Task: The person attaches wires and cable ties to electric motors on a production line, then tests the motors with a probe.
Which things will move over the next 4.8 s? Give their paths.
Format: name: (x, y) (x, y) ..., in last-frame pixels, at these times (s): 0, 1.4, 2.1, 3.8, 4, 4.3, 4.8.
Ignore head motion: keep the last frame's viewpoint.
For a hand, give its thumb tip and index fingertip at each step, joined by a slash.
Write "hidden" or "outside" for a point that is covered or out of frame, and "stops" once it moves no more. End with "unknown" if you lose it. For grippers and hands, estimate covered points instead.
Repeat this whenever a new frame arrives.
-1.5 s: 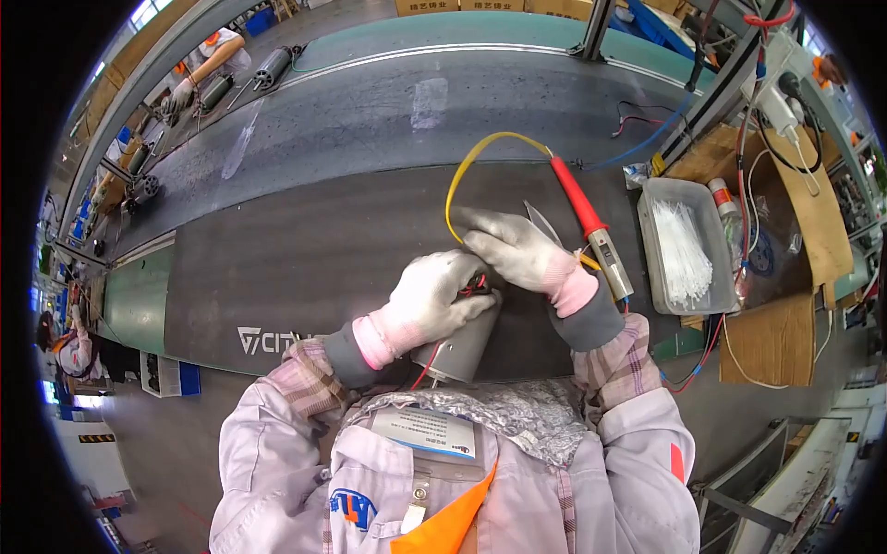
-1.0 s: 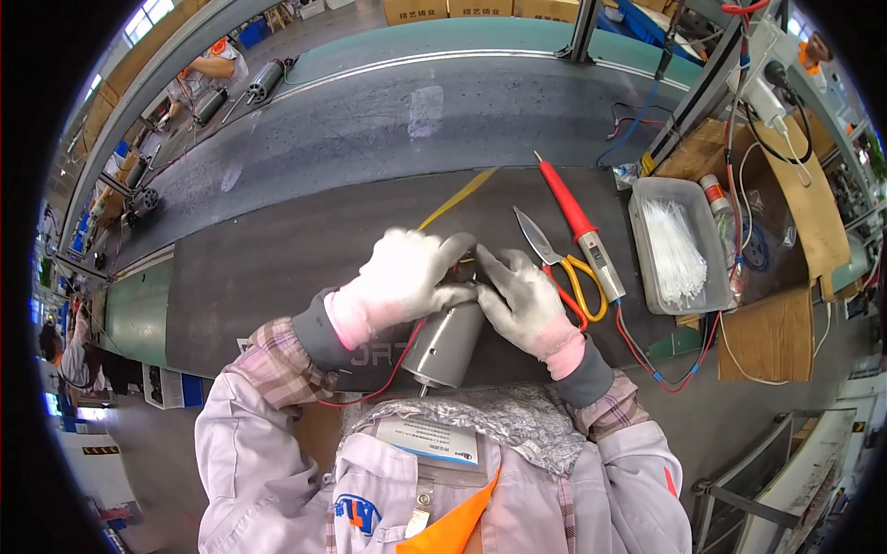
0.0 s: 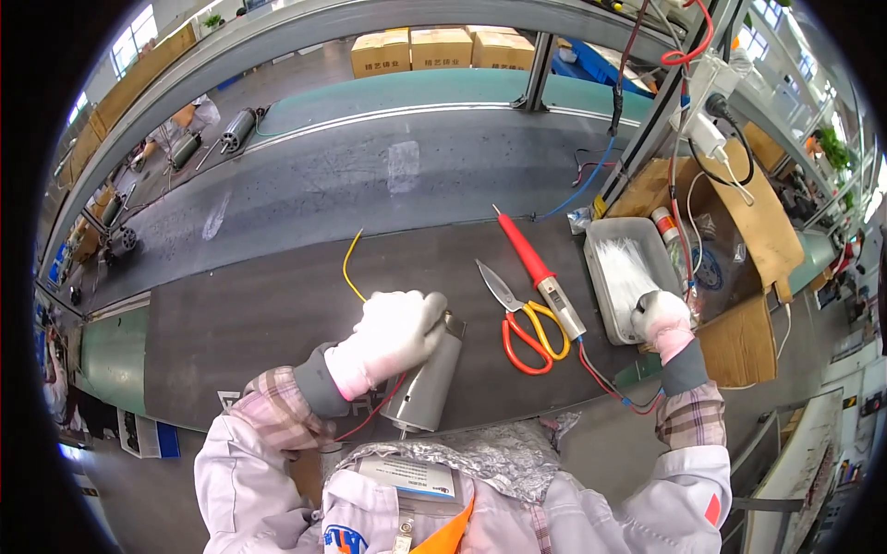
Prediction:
gray cylindrical electric motor with wires: (427, 374) (418, 377) (425, 382) (431, 383) (439, 389) (439, 400) (431, 378)
white cable tie: hidden (417, 281) (450, 312) (450, 306) (475, 337) (468, 314) (454, 273)
left hand: (438, 321)/(430, 314) (409, 304)/(407, 279) (423, 309)/(433, 298) (445, 326)/(435, 313) (465, 348)/(460, 336) (476, 357)/(476, 351) (443, 304)/(438, 309)
right hand: (635, 312)/(643, 310) (434, 315)/(440, 315) (458, 322)/(454, 317) (456, 265)/(437, 274) (492, 305)/(483, 305) (434, 257)/(423, 273) (526, 347)/(541, 296)

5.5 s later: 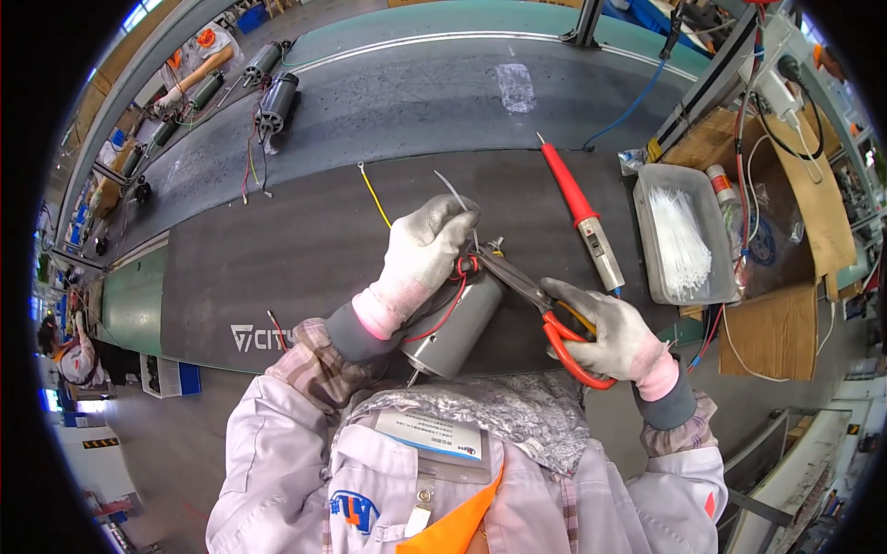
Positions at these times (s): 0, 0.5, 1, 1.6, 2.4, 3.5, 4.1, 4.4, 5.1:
gray cylindrical electric motor with wires: (455, 319) (461, 308) (465, 193) (462, 67) stops
gray cylindrical electric motor with wires: (277, 102) (277, 102) (277, 102) (277, 102) (277, 102) (277, 102) (277, 102) (266, 104) (309, 144)
scissors with red and yellow handles: (549, 307) (567, 258) (552, 266) stops
red and gray test probe: (583, 215) (583, 215) (583, 215) (583, 215) (583, 215) (532, 166) (552, 173) stops
blue test lead with clip: (633, 105) (633, 105) (633, 105) (587, 123) (627, 214) (632, 265) (527, 150) (625, 122) (625, 122)
left hand: (468, 217)/(472, 216) (345, 337)/(339, 284) (457, 245)/(437, 198) (437, 232)/(448, 242) (484, 196)/(496, 205) (484, 209)/(497, 214) (509, 230)/(495, 219) (311, 132)/(306, 124) (352, 199)/(352, 155)
right hand: (561, 348)/(553, 280) (567, 289)/(582, 248) (489, 217)/(491, 217) (525, 195)/(528, 194) (511, 259)/(498, 252) (559, 183)/(557, 164) (498, 305)/(494, 272) (474, 297)/(465, 282) (471, 297)/(464, 282)

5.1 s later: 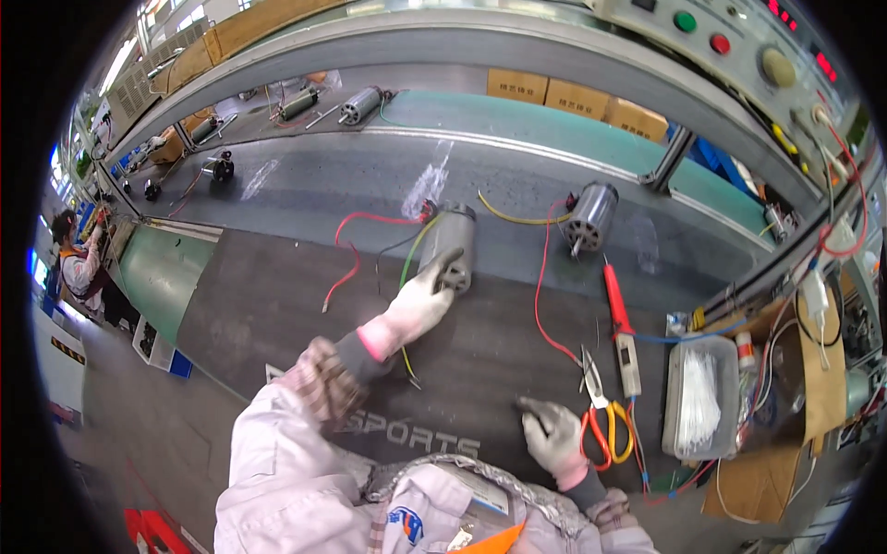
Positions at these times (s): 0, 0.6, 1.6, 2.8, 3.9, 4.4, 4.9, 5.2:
gray cylindrical electric motor with wires: (448, 247) (506, 477) (537, 495) (517, 503) (504, 500) (500, 503) (523, 500) (536, 500)
white cable tie: hidden hidden hidden (714, 432) (540, 409) (540, 389) (546, 413) (551, 428)
left hand: (443, 294)/(454, 251) (461, 458)/(484, 409) (519, 424)/(518, 407) (519, 422)/(529, 410) (537, 394)/(530, 377) (520, 398)/(527, 376) (527, 412)/(539, 403) (529, 422)/(549, 414)
right hand: (529, 417)/(526, 402) (552, 417)/(545, 387) (539, 413)/(538, 401) (718, 437)/(718, 432) (519, 437)/(535, 445) (516, 431)/(529, 433) (554, 423)/(542, 416) (543, 437)/(540, 425)

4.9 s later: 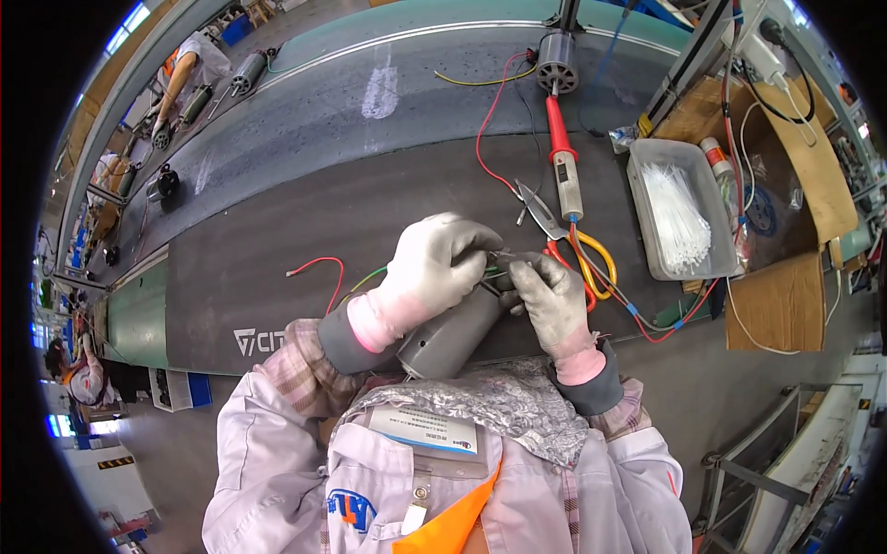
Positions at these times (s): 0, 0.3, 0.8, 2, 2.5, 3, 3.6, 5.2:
gray cylindrical electric motor with wires: (453, 330) (474, 321) (494, 322) (520, 301) (527, 303) (536, 311) (558, 309) (523, 321)
white cable tie: (502, 255) (513, 270) (517, 273) (539, 268) (524, 316) (536, 299) (541, 281) (549, 234)
left hand: (477, 256)/(489, 244) (483, 267)/(500, 251) (490, 276)/(511, 259) (494, 294)/(502, 273) (490, 290)/(495, 272) (503, 289)/(504, 271) (506, 290)/(506, 271) (505, 280)/(498, 273)
right hand: (513, 262)/(503, 262) (510, 283)/(504, 273) (514, 283)/(509, 276) (571, 259)/(569, 267) (523, 286)/(517, 253) (532, 279)/(523, 265) (539, 287)/(533, 266) (580, 287)/(592, 237)

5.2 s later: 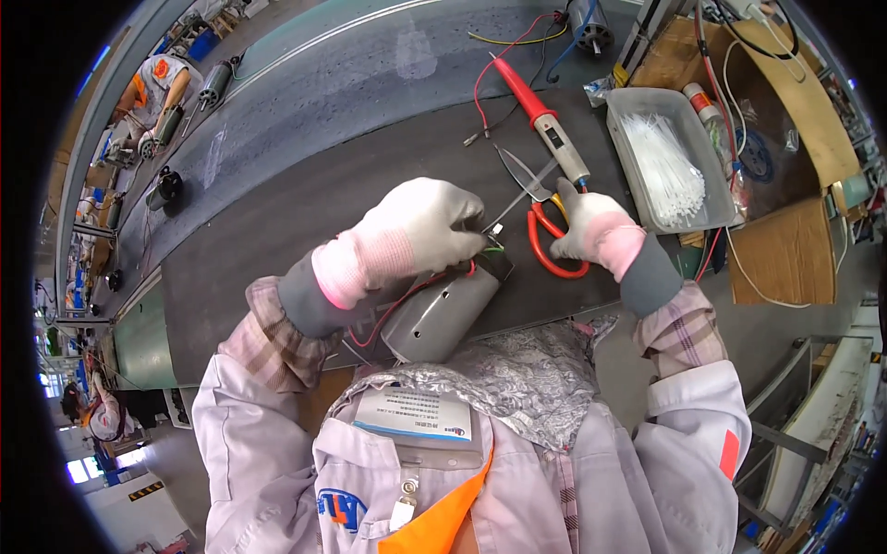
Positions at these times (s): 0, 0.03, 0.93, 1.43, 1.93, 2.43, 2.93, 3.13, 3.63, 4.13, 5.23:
gray cylindrical electric motor with wires: (442, 307) (442, 308) (432, 324) (416, 306) (401, 81) (391, 48) stops
scissors with red and yellow handles: (547, 205) (547, 201) (546, 298) (530, 220) stops
red and gray test probe: (542, 118) (542, 118) (542, 118) (542, 118) (542, 118) (542, 118) (542, 118) (542, 118) (542, 118) (531, 97) (484, 143)
blue test lead with clip: (572, 42) (572, 42) (572, 42) (572, 42) (572, 42) (521, 8) (528, 188) (503, 199) (487, 209) (441, 189) (296, 96)
white cable tie: (518, 198) (514, 190) (410, 208) (387, 211) (365, 214) (345, 217) (345, 217) (345, 217) (345, 217) (345, 217) (322, 273)
left hand: (475, 251)/(469, 245) (473, 248)/(467, 242) (427, 219)/(428, 206) (398, 378)/(390, 296) (408, 136)/(393, 128) (367, 199)/(380, 207) (393, 207)/(415, 208) (409, 197)/(426, 204) (429, 200)/(445, 208) (403, 200)/(418, 205) (400, 318)/(387, 262)
right hand: (564, 248)/(572, 195) (562, 245)/(568, 193) (559, 330)/(549, 266) (513, 278)/(532, 265) (438, 150)/(438, 118) (506, 80)/(512, 72) (459, 259)/(447, 254) (458, 267)/(443, 261) (458, 263)/(443, 236) (545, 134)/(550, 109) (472, 244)/(463, 197)

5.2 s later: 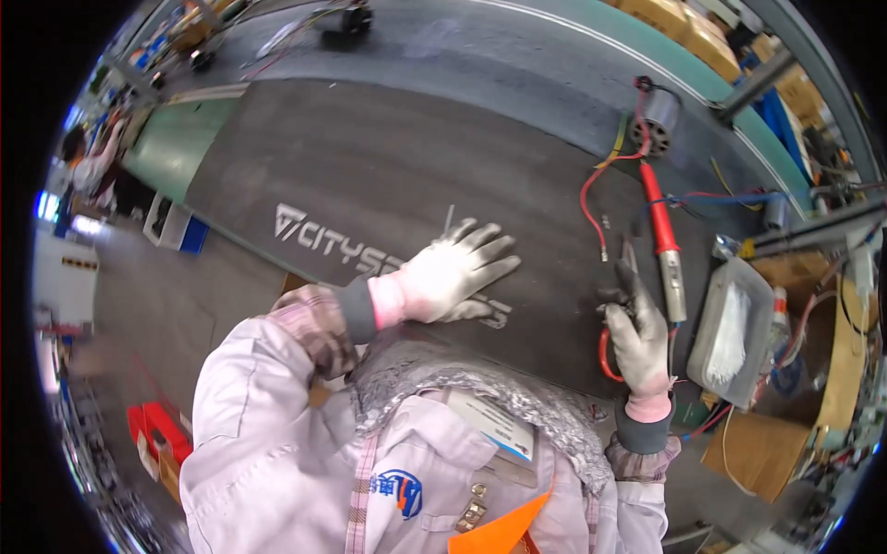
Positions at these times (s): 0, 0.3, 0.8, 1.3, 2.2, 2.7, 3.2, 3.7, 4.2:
gray cylindrical electric motor with wires: hidden hidden hidden (393, 1) (446, 7) (433, 12) (439, 74) (460, 253) (491, 273)
left hand: (486, 311)/(514, 260) (353, 362)/(354, 315) (350, 303)/(355, 274) (563, 204)/(578, 174) (458, 44)/(444, 16) (418, 39)/(405, 13) (422, 110)/(402, 81) (400, 303)/(407, 243) (500, 297)/(486, 213)
right hand: (611, 308)/(621, 267) (554, 262)/(555, 228) (548, 234)/(544, 218) (565, 203)/(562, 193) (535, 231)/(528, 215) (528, 221)/(523, 207) (522, 205)/(517, 191) (520, 214)/(521, 198) (521, 225)/(524, 217)

